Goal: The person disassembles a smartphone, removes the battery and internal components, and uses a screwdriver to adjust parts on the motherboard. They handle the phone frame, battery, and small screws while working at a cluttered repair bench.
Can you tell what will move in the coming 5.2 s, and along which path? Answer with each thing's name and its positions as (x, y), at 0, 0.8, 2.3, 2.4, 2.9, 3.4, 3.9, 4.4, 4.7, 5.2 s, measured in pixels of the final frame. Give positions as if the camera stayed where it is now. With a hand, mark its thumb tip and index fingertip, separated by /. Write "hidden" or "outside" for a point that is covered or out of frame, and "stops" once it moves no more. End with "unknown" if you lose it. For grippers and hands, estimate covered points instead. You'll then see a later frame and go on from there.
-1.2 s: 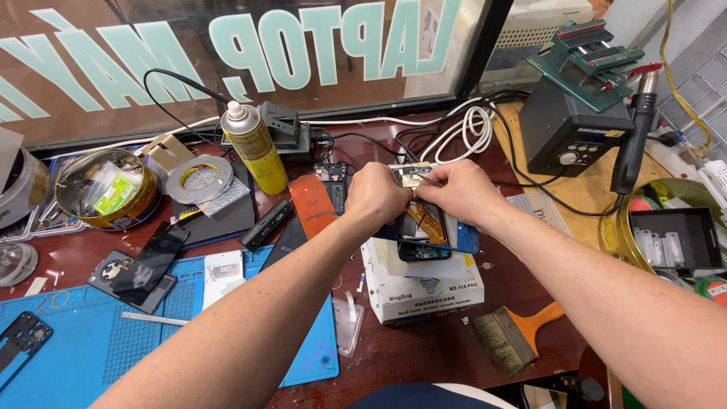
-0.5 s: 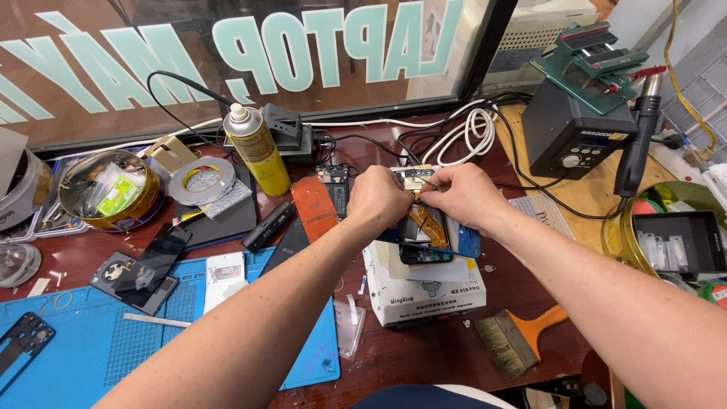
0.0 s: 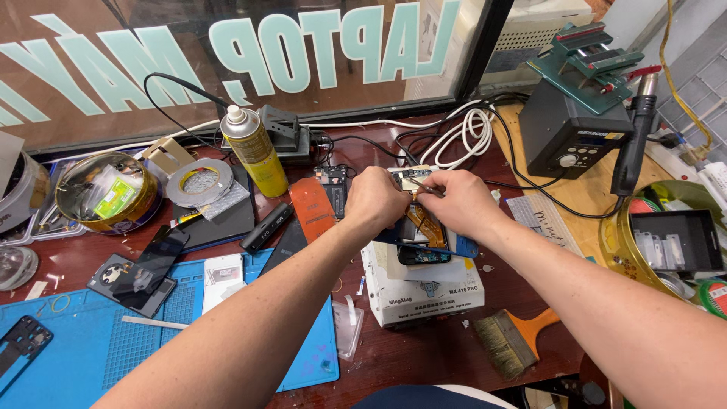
blue phone frame: (425, 231) (424, 230) (414, 201) (412, 201) (408, 201) (408, 203) (408, 213) stops
metal tweezers: (426, 187) (420, 188) (448, 164) (446, 164) (441, 167) (444, 169) (440, 167) (439, 172) stops
left hand: (407, 196)/(398, 202) (406, 197)/(398, 200) (393, 167)/(380, 183) (391, 167)/(378, 185) (387, 169)/(375, 185) (390, 171)/(376, 186) (395, 178)/(397, 190) stops
right hand: (419, 198)/(422, 192) (418, 199)/(422, 189) (431, 181)/(428, 174) (427, 182)/(425, 173) (425, 184)/(422, 176) (425, 185)/(422, 177) (429, 186)/(427, 187) (429, 193)/(425, 193) stops

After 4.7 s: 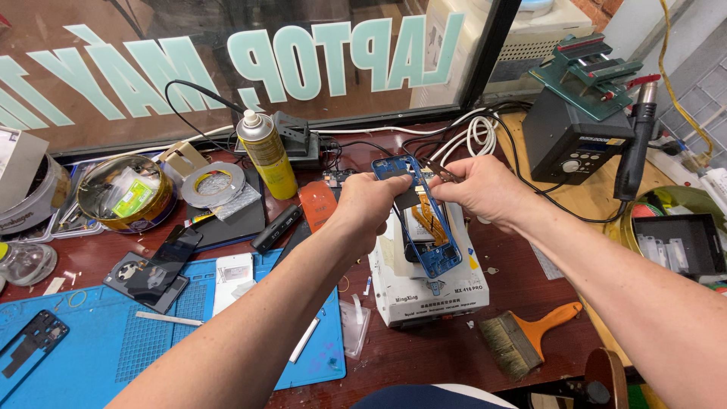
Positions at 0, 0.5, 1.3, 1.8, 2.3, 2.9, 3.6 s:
blue phone frame: (417, 216) (416, 218) (419, 216) (427, 223) (431, 232) stops
metal tweezers: (444, 173) (441, 175) (441, 184) (440, 187) (405, 187) (401, 190) (369, 193)
left hand: (408, 177)/(404, 189) (406, 180)/(404, 193) (407, 176)/(397, 201) (326, 163)/(374, 186) (344, 155)/(414, 184) (362, 187)/(360, 175) (339, 183)/(337, 168)
right hand: (432, 192)/(427, 192) (432, 195)/(428, 195) (434, 204)/(427, 196) (435, 199)/(437, 189) (392, 206)/(393, 206) (392, 169)/(376, 186) (363, 176)/(360, 188)

